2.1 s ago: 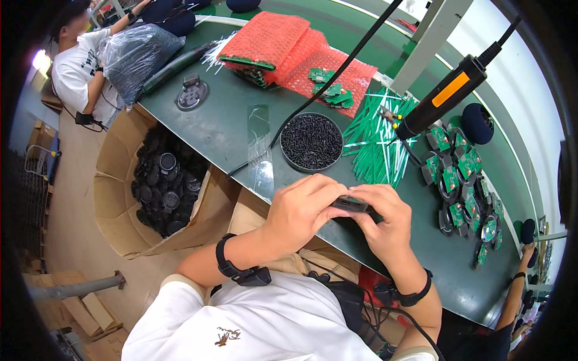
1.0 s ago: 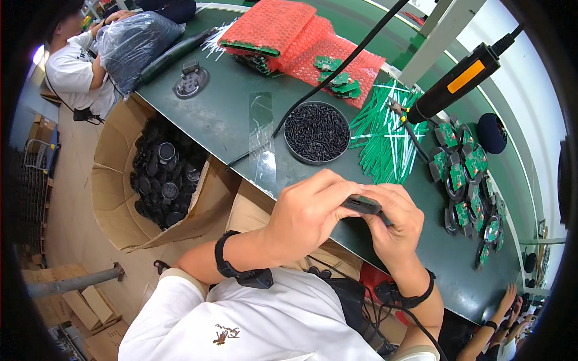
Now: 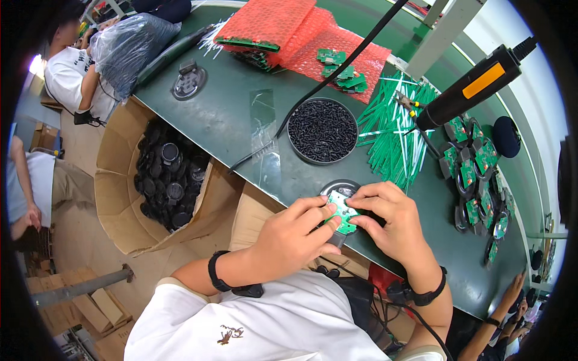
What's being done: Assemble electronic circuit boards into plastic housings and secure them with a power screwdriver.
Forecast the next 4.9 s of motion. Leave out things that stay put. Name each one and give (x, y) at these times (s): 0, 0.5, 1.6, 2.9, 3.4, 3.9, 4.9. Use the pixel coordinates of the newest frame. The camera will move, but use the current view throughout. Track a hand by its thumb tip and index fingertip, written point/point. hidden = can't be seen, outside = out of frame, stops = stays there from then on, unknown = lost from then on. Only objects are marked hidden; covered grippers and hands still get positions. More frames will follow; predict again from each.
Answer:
black housing with green circuit board: (340, 211) (350, 205) (350, 205) (351, 208) (351, 208) (352, 207) (502, 233)
black and orange power screwdriver: (470, 88) (470, 88) (474, 162) (446, 163) (436, 162) (433, 165) (511, 74)
left hand: (330, 253)/(336, 220) (334, 181)/(333, 171) (334, 189)/(337, 183) (341, 197)/(349, 182) (340, 197)/(348, 181) (342, 196)/(349, 180) (345, 219)/(361, 202)
right hand: (354, 221)/(353, 201) (409, 175)/(415, 164) (451, 173)/(434, 122) (388, 140)/(408, 122) (371, 141)/(392, 140) (361, 147)/(385, 134) (508, 240)/(511, 239)

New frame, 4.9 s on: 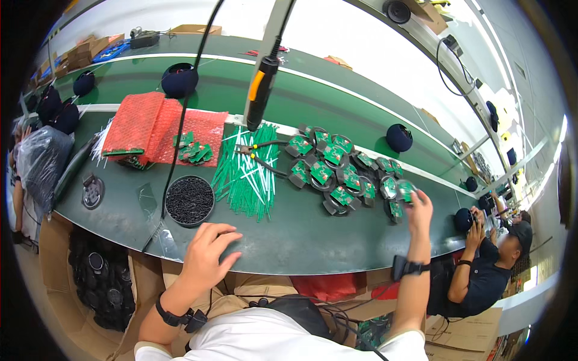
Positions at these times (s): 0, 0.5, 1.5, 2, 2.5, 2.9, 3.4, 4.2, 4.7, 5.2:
black housing with green circuit board: (350, 180) (350, 180) (358, 186) (442, 208) (444, 221) (444, 221) (444, 221) (444, 221) hidden hidden
black housing with green circuit board: (340, 199) (340, 199) (340, 199) (340, 199) (340, 199) (338, 196) (321, 176) (325, 208) (422, 182) (424, 198)
black housing with green circuit board: (321, 174) (321, 174) (321, 174) (321, 174) (321, 174) (321, 174) (323, 182) (323, 215) (420, 187) hidden
left hand: (237, 255)/(238, 237) (233, 247)/(235, 239) (232, 247)/(235, 241) (229, 246)/(232, 240) (230, 246)/(232, 240) (232, 245)/(235, 240) (232, 244)/(235, 241) (228, 244)/(232, 238) (230, 244)/(233, 239) (234, 247)/(237, 240)
right hand: (412, 193)/(416, 189) (389, 200)/(396, 182) (356, 211)/(345, 193) (439, 210)/(443, 204) (364, 208)/(374, 184) (332, 210)/(339, 191) (311, 189)/(322, 171) (318, 221)/(325, 196) (414, 187)/(426, 177) (420, 197)/(431, 189)

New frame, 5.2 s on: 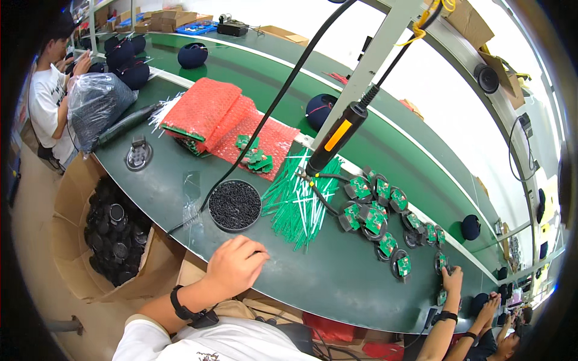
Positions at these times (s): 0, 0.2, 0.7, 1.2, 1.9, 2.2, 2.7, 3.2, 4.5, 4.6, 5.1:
black and yellow cutting pliers: (313, 180) (313, 180) (313, 180) (313, 180) (365, 163) (386, 156) (417, 170) (406, 171) (412, 190) (406, 191) (357, 168)
navy round speaker shell: (321, 111) (321, 111) (338, 116) (370, 124) (390, 154) (390, 154) (377, 143) (388, 158) (403, 163) stops
white zip tie tail: hidden hidden hidden hidden (418, 160) (418, 160) (407, 152) (422, 143) (354, 231) (255, 164) hidden
left hand: (260, 263)/(266, 258) (261, 263)/(267, 258) (260, 264)/(267, 259) (267, 262)/(271, 258) (396, 134)/(400, 133) (392, 97)/(393, 97) (384, 150)/(391, 145) (400, 147)/(399, 149) (322, 236)/(326, 232) (249, 192)/(251, 188) (275, 172)/(273, 170)
right hand: (445, 269)/(458, 263) (435, 229)/(445, 219) (354, 126)/(353, 105) (368, 141)/(380, 126) (311, 188)/(313, 182) (378, 162)/(369, 167) (406, 175)/(406, 170) (397, 177)/(401, 170) (401, 192)/(402, 189) (395, 194)/(396, 190) (354, 180)/(354, 174)

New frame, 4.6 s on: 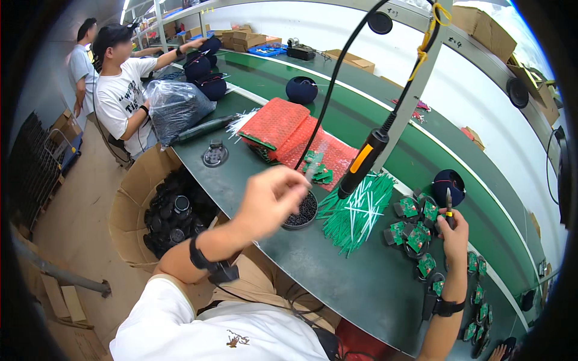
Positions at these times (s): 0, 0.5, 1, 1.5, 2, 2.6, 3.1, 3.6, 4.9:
black and yellow cutting pliers: (449, 213) (403, 185) (374, 142) (345, 111) (347, 110) (351, 108) (353, 108) (388, 168) hidden
navy round speaker shell: (302, 90) (302, 90) (302, 90) (309, 89) (322, 95) (326, 98) (326, 97) (337, 108) (337, 108)
white zip tie tail: hidden hidden hidden (349, 94) (355, 97) (362, 89) (359, 81) hidden hidden
left hand: (308, 193)/(310, 190) (336, 187)/(334, 185) (330, 110)/(334, 111) (328, 95)/(343, 91) (340, 99)/(347, 95) (354, 95)/(354, 99) (354, 90)/(355, 91) (352, 172)/(348, 172) unknown
right hand: (441, 217)/(442, 213) (404, 199)/(405, 194) (371, 156)/(371, 154) (342, 123)/(345, 122) (346, 123)/(348, 120) (350, 120)/(355, 113) (350, 116)/(357, 114) (390, 180)/(392, 180) (383, 204)/(387, 198)

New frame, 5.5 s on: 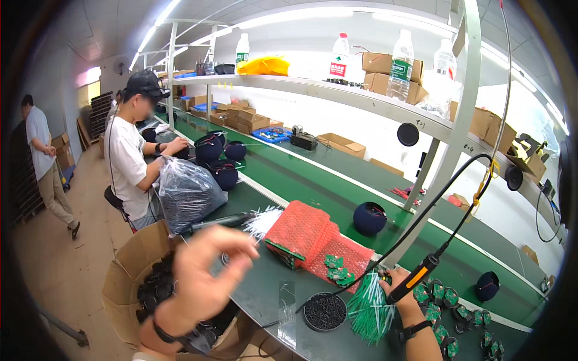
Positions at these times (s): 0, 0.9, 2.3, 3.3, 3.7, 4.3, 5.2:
round black plastic housing: (226, 258) (234, 255) (320, 347) (338, 346) stops
green circuit board: hidden hidden (342, 269) (348, 338) (342, 345) hidden hidden
left hand: (252, 263)/(253, 252) (238, 266)/(230, 255) (314, 338)/(326, 335) (336, 360)/(339, 343) outside/(339, 340) (333, 350)/(333, 336) (330, 353)/(334, 339)
right hand: (380, 284)/(389, 271) (333, 318)/(335, 309) (345, 265)/(353, 262) (354, 338)/(358, 330) (347, 344)/(352, 337) (340, 351)/(340, 339) (341, 351)/(340, 340)

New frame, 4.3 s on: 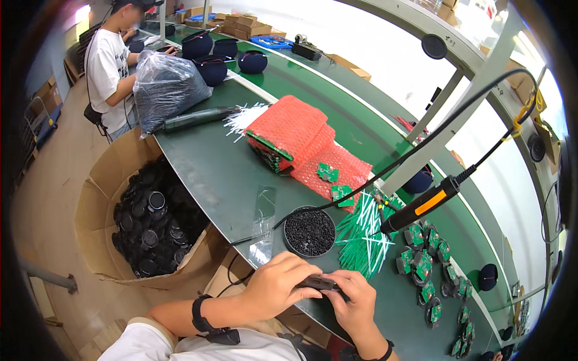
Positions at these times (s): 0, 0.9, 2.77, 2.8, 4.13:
left hand: (314, 290)/(317, 272) (310, 293)/(317, 276) (301, 292)/(311, 279) (298, 297)/(308, 282) (304, 316)/(308, 290)

